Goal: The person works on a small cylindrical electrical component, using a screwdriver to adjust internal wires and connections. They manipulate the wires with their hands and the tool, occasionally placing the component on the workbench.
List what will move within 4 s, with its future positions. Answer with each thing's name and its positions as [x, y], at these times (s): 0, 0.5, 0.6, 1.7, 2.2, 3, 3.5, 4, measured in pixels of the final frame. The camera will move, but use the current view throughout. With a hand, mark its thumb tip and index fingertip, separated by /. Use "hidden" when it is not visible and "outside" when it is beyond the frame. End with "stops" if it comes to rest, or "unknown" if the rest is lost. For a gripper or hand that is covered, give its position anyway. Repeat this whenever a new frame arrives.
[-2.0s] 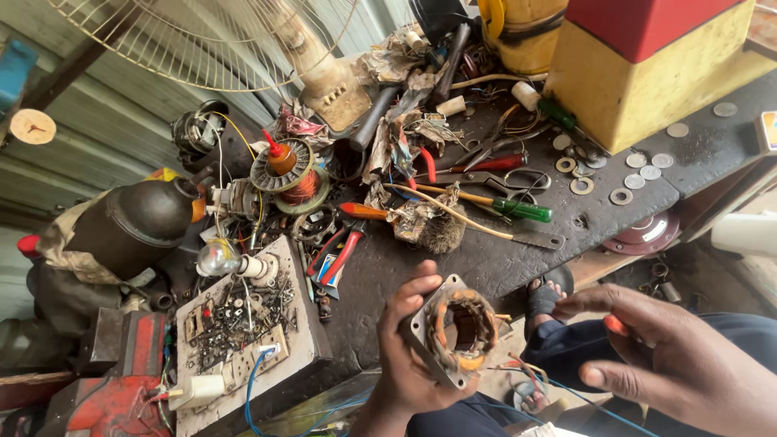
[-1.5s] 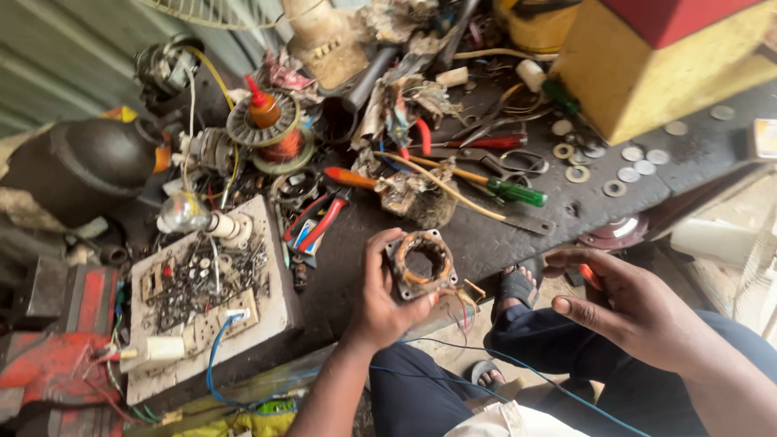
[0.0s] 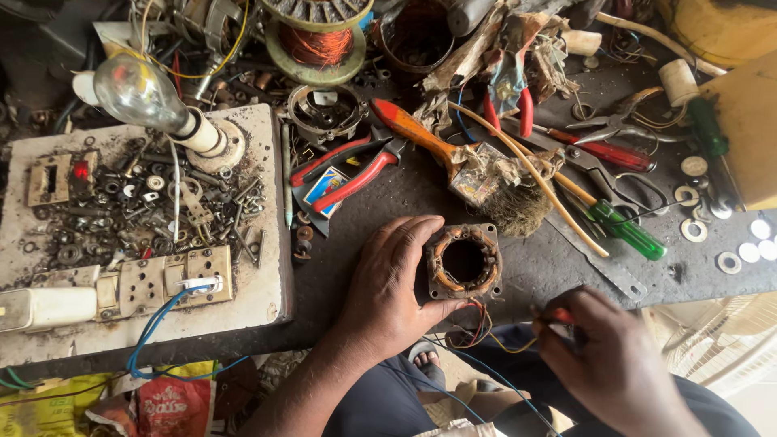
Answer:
small motor stator with copper windings and leads: [463, 261] [460, 253] [460, 251] [469, 244] [478, 243] [477, 244] [468, 243] [468, 243]
small orange-capped tester screwdriver: [557, 316] [567, 258] [568, 252] [507, 351] [534, 364] [567, 385] [529, 394] [523, 407]
left hand: [460, 303]/[438, 220] [457, 295]/[431, 212] [456, 293]/[430, 212] [464, 287]/[442, 213] [472, 285]/[452, 208] [469, 287]/[448, 212] [428, 306]/[419, 250] [457, 362]/[443, 350]
right hand: [539, 331]/[549, 319] [545, 272]/[544, 254] [548, 258]/[549, 239] [471, 353]/[475, 349] [503, 365]/[506, 366] [523, 379]/[526, 371] [498, 401]/[490, 388] [495, 417]/[488, 400]

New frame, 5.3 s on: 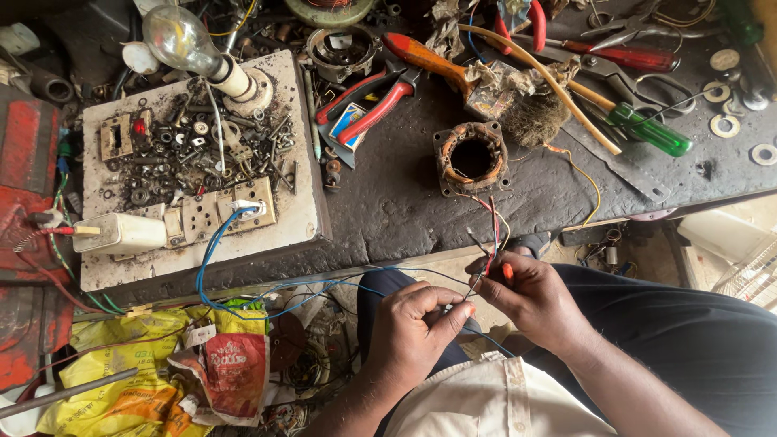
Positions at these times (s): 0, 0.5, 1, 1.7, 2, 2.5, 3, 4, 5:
small orange-capped tester screwdriver: [507, 273] [538, 280] [533, 270] [530, 270] [525, 271] [531, 268] [525, 275] [556, 224] [528, 182]
thin blue test lead wire: [449, 278] [449, 279] [463, 284] [487, 286] [487, 286] [497, 298] [502, 304] [469, 275] [469, 275]
left hand: [469, 308]/[461, 302] [465, 305]/[457, 302] [493, 307]/[483, 301] [486, 276]/[484, 269] [485, 281]/[486, 266] [484, 286]/[475, 280] [491, 268]/[484, 263] [412, 209]/[399, 188] [468, 206]/[435, 132]
right hand: [479, 287]/[473, 274] [504, 292]/[500, 285] [499, 284]/[496, 280] [499, 286]/[494, 286] [497, 287]/[489, 283] [502, 283]/[499, 277] [497, 290]/[491, 286] [526, 225]/[533, 190] [516, 185]/[513, 156]

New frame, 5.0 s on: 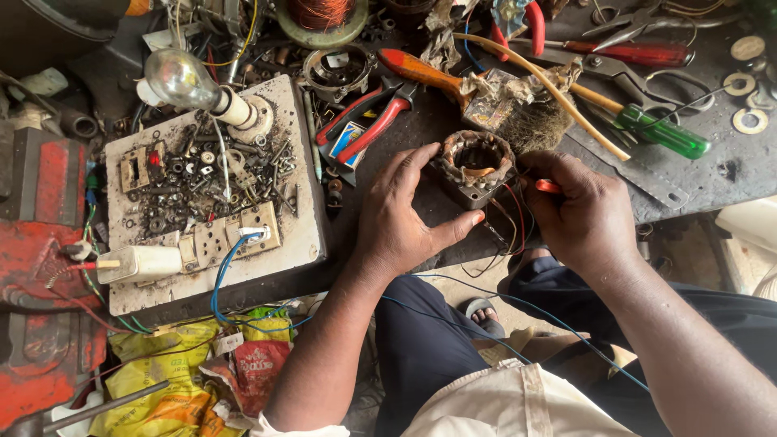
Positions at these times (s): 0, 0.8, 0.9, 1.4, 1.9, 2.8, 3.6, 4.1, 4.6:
small orange-capped tester screwdriver: [544, 186] [581, 234] [561, 262] [520, 260] [519, 266] [500, 285] [573, 278] [568, 228] [556, 215]
right hand: [531, 189]/[526, 160] [545, 223]/[553, 196] [530, 254]/[539, 226] [502, 250]/[511, 230] [498, 262]/[503, 244] [488, 281]/[488, 252] [542, 276]/[551, 259] [541, 225]/[552, 205] [535, 216]/[537, 199]

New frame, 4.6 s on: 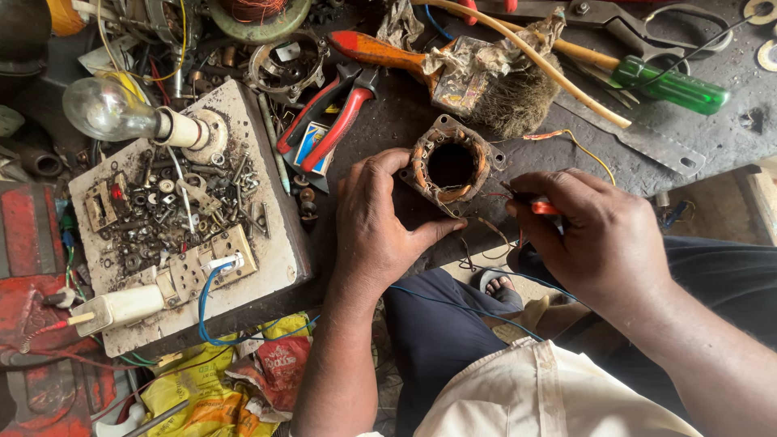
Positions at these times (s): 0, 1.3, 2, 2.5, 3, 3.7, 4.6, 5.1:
small motor stator with copper windings and leads: [450, 165] [462, 155] [468, 157] [467, 157] [466, 161] [450, 161] [443, 169] [443, 169]
small orange-capped tester screwdriver: [539, 206] [552, 208] [546, 215] [555, 215] [589, 231] [612, 242] [578, 279] [578, 284]
thin blue test lead wire: [504, 273] [504, 273] [504, 273] [504, 273] [504, 273] [504, 273] [542, 266] [544, 255]
left hand: [459, 221]/[409, 153] [485, 196]/[495, 168] [483, 185]/[486, 176] [485, 183]/[485, 174] [513, 198]/[513, 182] [541, 223]/[547, 201] [511, 230]/[522, 235] [512, 237]/[519, 236]
right hand: [515, 210]/[516, 190] [524, 217]/[524, 193] [518, 222]/[518, 199] [520, 218]/[523, 202] [545, 240]/[555, 221] [562, 232]/[567, 220] [544, 261]/[546, 242] [536, 264]/[549, 249]

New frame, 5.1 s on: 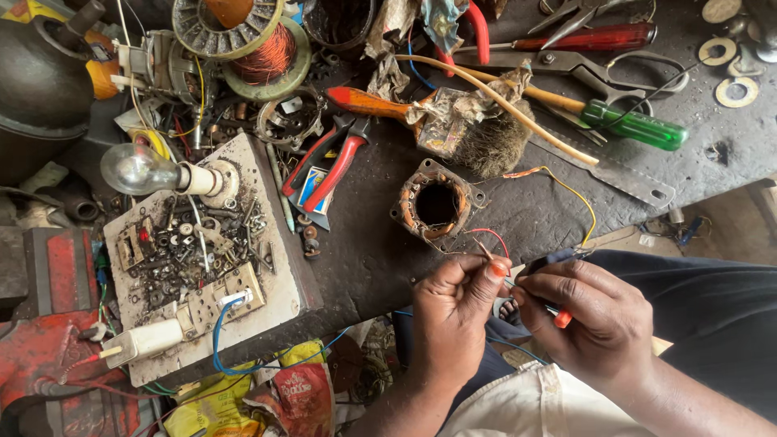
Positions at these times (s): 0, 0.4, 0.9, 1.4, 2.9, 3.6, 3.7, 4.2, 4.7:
small orange-capped tester screwdriver: [560, 317] [562, 312] [565, 317] [612, 315] [511, 271] [502, 310] [492, 297] [497, 299] [552, 322]
thin blue test lead wire: [512, 295] [518, 290] [526, 280] [537, 286] [491, 322] [471, 307] [470, 306] [471, 309] [487, 306]
left hand: [497, 271]/[505, 269] [515, 272]/[517, 277] [520, 268]/[503, 279] [524, 272]/[504, 281] [464, 283]/[451, 266] [450, 280]/[442, 266] [450, 282]/[444, 268] [461, 286]/[475, 258] [467, 295]/[477, 268]
right hand: [520, 297]/[530, 283] [522, 292]/[529, 280] [528, 304]/[534, 268] [559, 305]/[569, 275] [491, 266]/[500, 255] [490, 298]/[494, 269] [482, 293]/[486, 265] [488, 298]/[490, 275] [507, 307]/[512, 289]

